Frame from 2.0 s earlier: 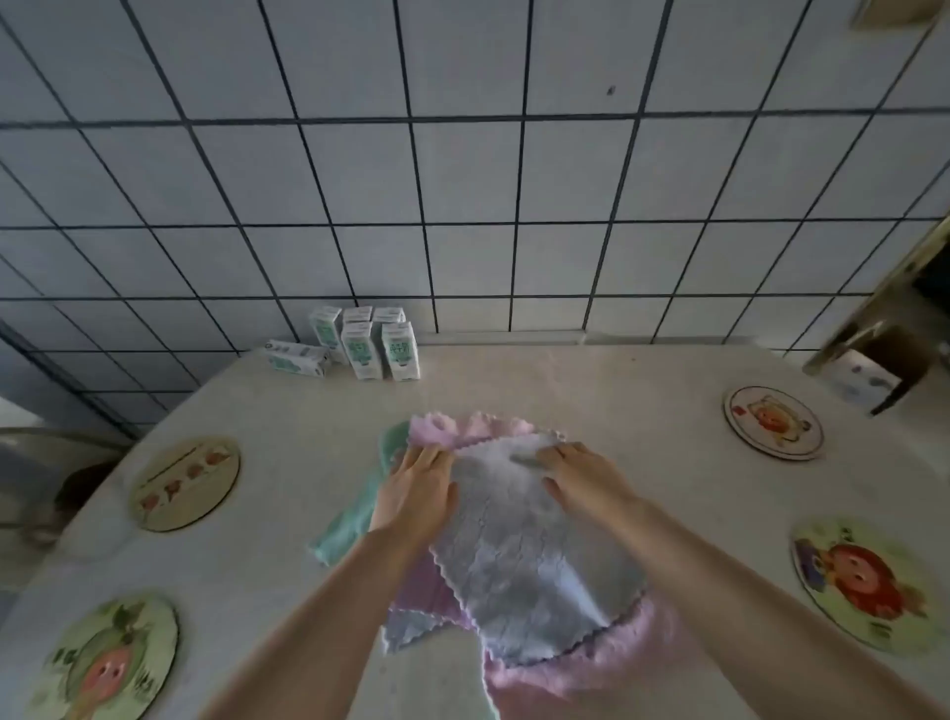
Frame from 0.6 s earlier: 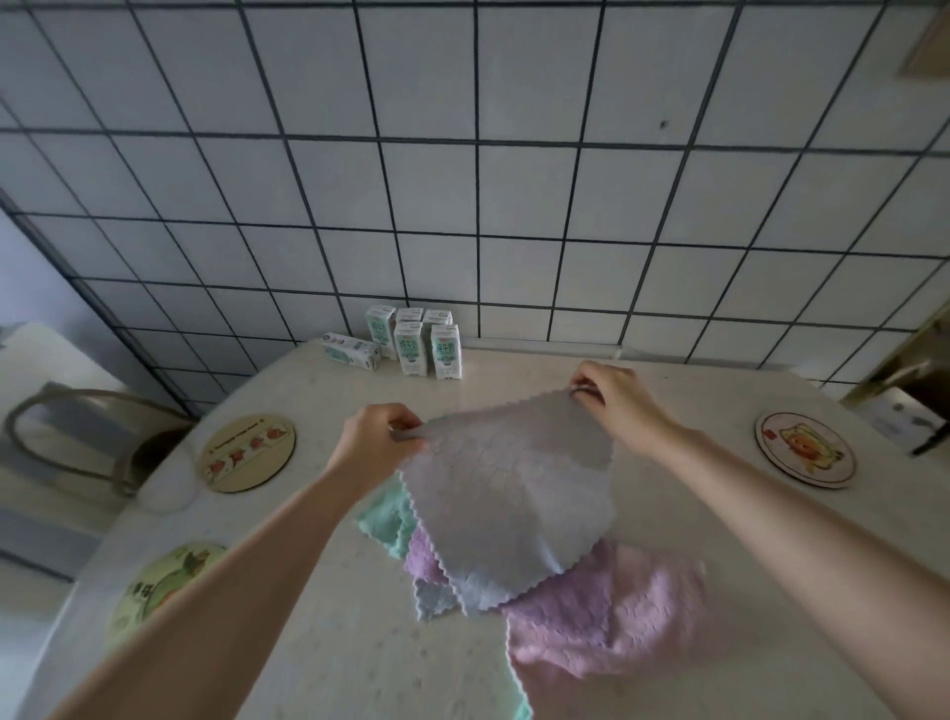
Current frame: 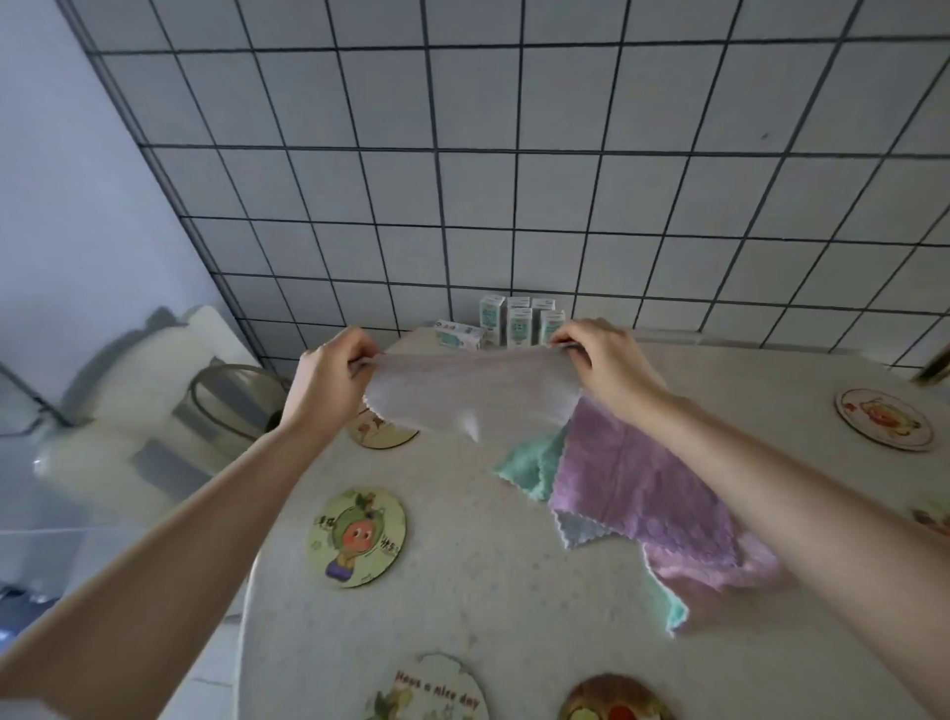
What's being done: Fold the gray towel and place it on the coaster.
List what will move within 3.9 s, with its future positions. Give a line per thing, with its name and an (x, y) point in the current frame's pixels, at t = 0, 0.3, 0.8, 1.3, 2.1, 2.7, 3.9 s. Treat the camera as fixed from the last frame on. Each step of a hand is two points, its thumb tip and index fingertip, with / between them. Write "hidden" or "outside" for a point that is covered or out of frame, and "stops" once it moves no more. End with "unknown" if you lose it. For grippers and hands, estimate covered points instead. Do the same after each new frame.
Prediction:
gray towel with purple reverse: (472, 389) (412, 489) (405, 632) (413, 630) (418, 612) (421, 609) (418, 603)
left hand: (366, 362)/(378, 361) (292, 485)/(311, 470) outside outside (329, 574)/(325, 571) (332, 556)/(329, 563) outside/(344, 654)
right hand: (575, 349)/(555, 341) (503, 480)/(504, 473) (525, 715)/(506, 705) (521, 698)/(517, 689) (506, 557)/(504, 555) (507, 545)/(511, 549) (522, 705)/(484, 655)

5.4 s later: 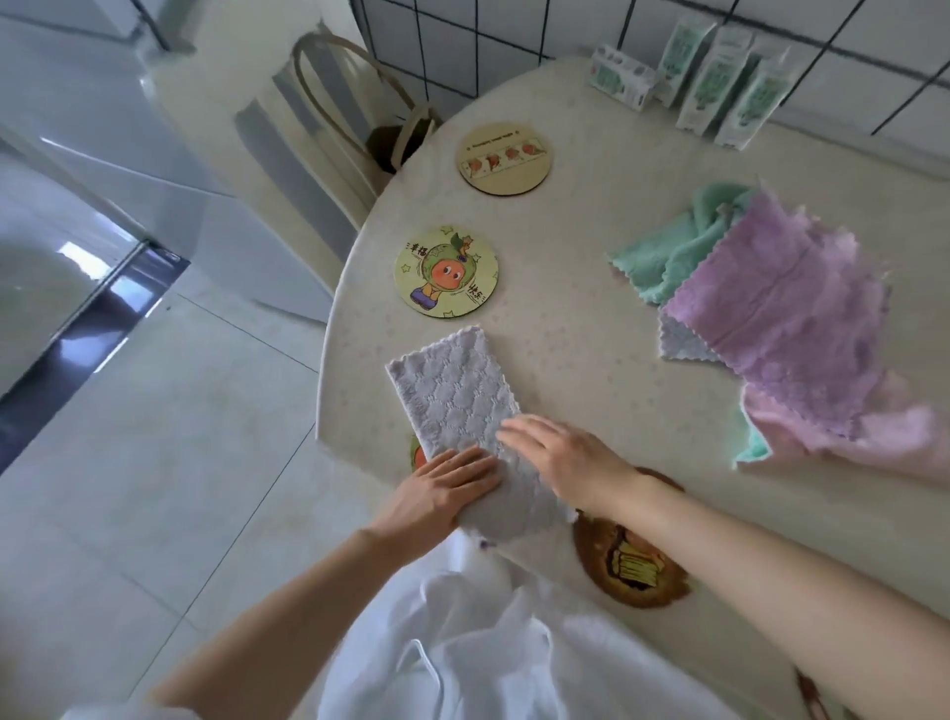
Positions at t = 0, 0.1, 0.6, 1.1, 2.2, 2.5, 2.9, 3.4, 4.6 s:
gray towel with purple reverse: (475, 430) (473, 441) (455, 408) (450, 390) (446, 392) (447, 393) (449, 381) (470, 221) (504, 155)
left hand: (477, 498)/(501, 474) (471, 506)/(495, 482) (446, 454)/(455, 437) (416, 387)/(424, 398) (415, 426)/(408, 390) (407, 419)/(389, 396) (413, 384)/(410, 395) (431, 234)/(429, 240) (468, 173)/(473, 169)
right hand: (548, 451)/(507, 433) (549, 451)/(504, 439) (525, 454)/(509, 442) (492, 383)/(518, 394) (484, 397)/(506, 380) (489, 394)/(504, 383) (481, 378)/(490, 387) (503, 214)/(506, 216) (593, 186)/(591, 183)

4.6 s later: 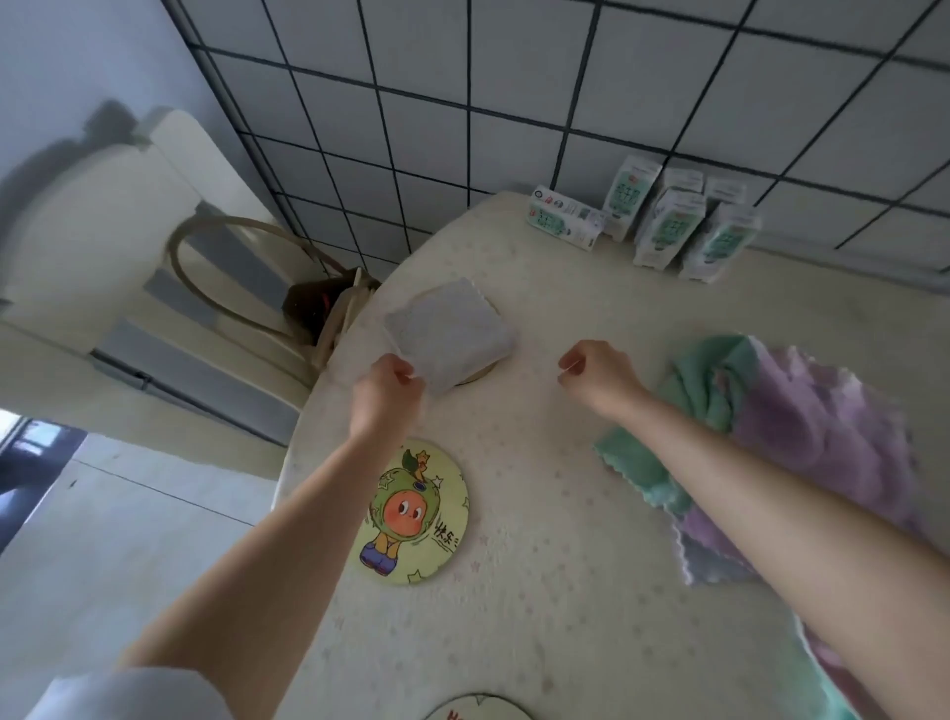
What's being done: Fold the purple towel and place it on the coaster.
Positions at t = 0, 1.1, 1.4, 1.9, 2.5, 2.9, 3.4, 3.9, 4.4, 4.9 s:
purple towel with gray reverse: (824, 438) (824, 438) (782, 467) (794, 451) (814, 359) (683, 352) (511, 578) (512, 692) (515, 655) (512, 623)
left hand: (411, 379)/(416, 370) (710, 573)/(749, 567) (720, 561)/(747, 549) (777, 516)/(767, 514) (846, 303)/(855, 310) (664, 350)/(671, 330) outside outside (367, 706)/(366, 706) (393, 599)/(392, 594)
right hand: (566, 373)/(562, 365) (815, 660)/(836, 622) (839, 607)/(833, 603) (896, 565)/(888, 566) outside outside outside/(662, 712) outside outside (645, 626)/(652, 644)

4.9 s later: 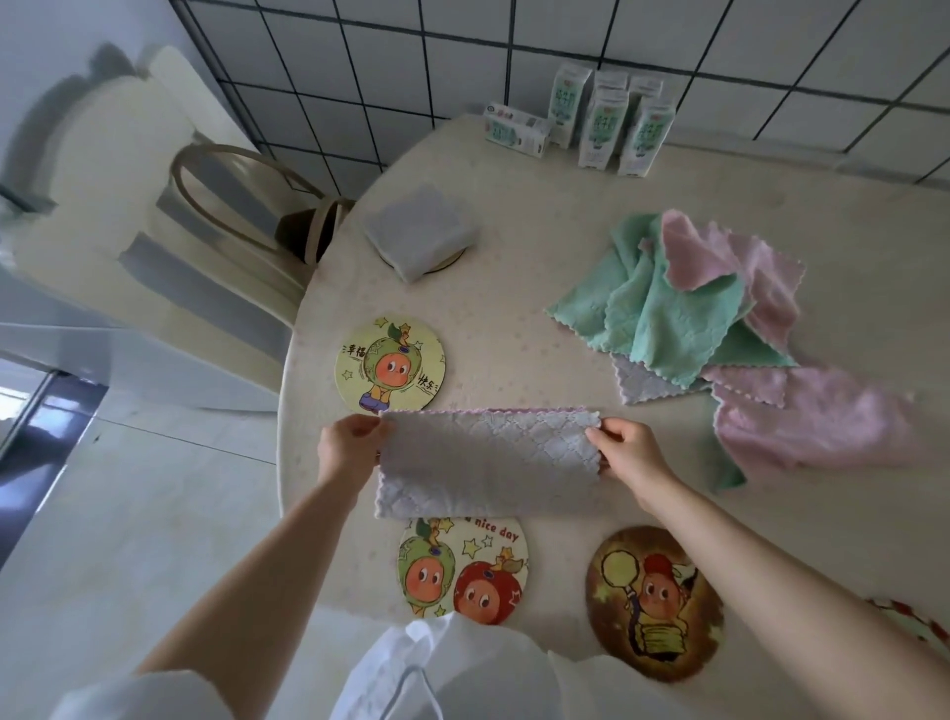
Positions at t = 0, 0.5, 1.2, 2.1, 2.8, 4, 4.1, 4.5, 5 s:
purple towel with gray reverse: (490, 463) (488, 459) (487, 460) (486, 465) (502, 506) (488, 493) stops
left hand: (387, 425)/(386, 424) (388, 420)/(384, 422) (472, 537)/(482, 493) (407, 555)/(397, 503) (523, 572)/(526, 527) (456, 507)/(457, 513) (456, 501)/(459, 511) (456, 500)/(454, 519) (479, 527)/(468, 471)
right hand: (586, 431)/(594, 448) (583, 422)/(590, 440) (554, 518)/(528, 478) (608, 544)/(575, 510) (546, 588)/(533, 577) (538, 499)/(570, 516) (537, 491)/(566, 506) (544, 494)/(567, 502) (526, 502)/(558, 490)

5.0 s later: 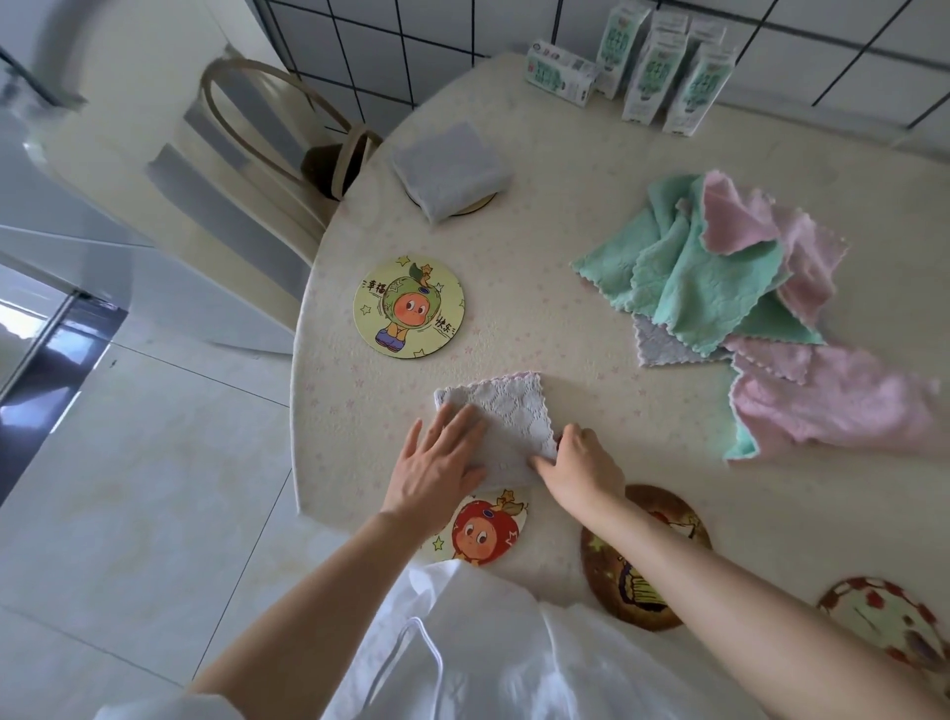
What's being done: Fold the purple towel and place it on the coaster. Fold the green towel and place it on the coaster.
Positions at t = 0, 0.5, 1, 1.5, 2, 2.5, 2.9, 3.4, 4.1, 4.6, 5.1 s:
purple towel with gray reverse: (497, 429) (495, 433) (500, 425) (441, 315) (405, 306) stops
green towel with pink reverse: (701, 264) (701, 264) (701, 264) (701, 264) (701, 264) (701, 264) (701, 264) (701, 264) (705, 260) (684, 252) (705, 179)
left hand: (484, 468)/(478, 414) (445, 439)/(434, 413) (476, 412)/(478, 409) (411, 299)/(424, 299) (368, 295)/(361, 300) (357, 295)/(352, 289) (516, 304)/(512, 294) (716, 293)/(706, 274) (739, 206)/(728, 211) (656, 186)/(671, 184) (608, 62)/(609, 59)
right hand: (532, 450)/(565, 442) (537, 446)/(553, 458) (540, 441)/(546, 449) (485, 336)/(486, 334) (446, 316)/(454, 314) (506, 335)/(505, 333) (665, 350)/(658, 342) (808, 307)/(804, 307) (760, 195)/(756, 160) (787, 179)/(767, 183) (886, 59)/(868, 69)

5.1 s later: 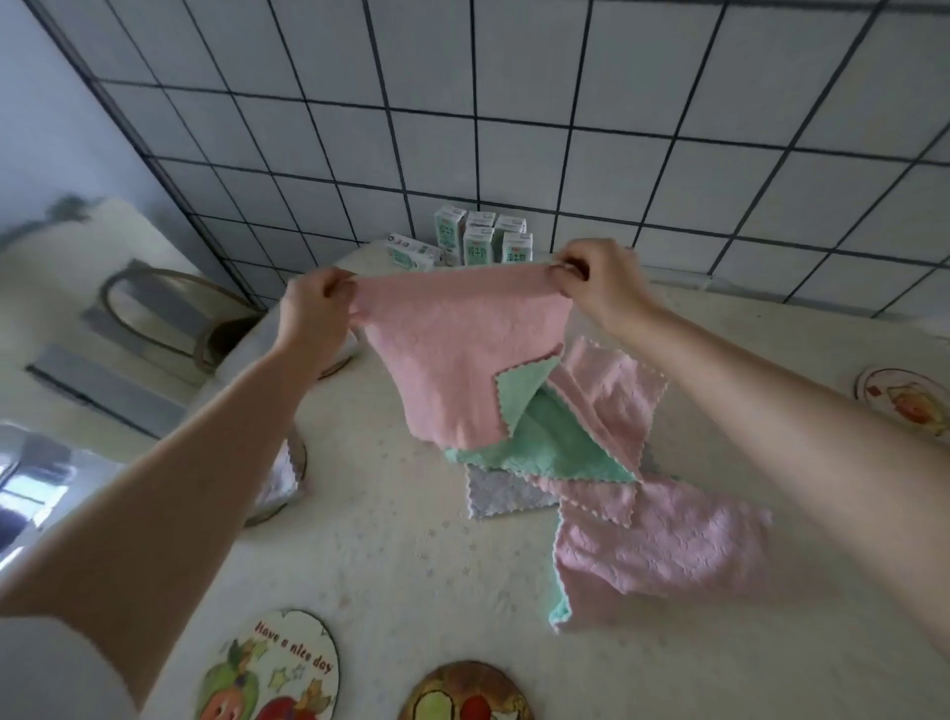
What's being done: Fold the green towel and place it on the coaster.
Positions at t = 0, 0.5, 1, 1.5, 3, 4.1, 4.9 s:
green towel with pink reverse: (463, 353) (359, 407) (350, 628) (356, 658) (369, 665) (372, 644) (371, 638)
left hand: (342, 281)/(353, 276) (206, 435)/(224, 421) outside outside (340, 592)/(345, 596) (393, 624)/(395, 553) outside
right hand: (550, 266)/(545, 272) (494, 424)/(470, 414) outside outside (367, 611)/(372, 585) (480, 521)/(474, 510) outside

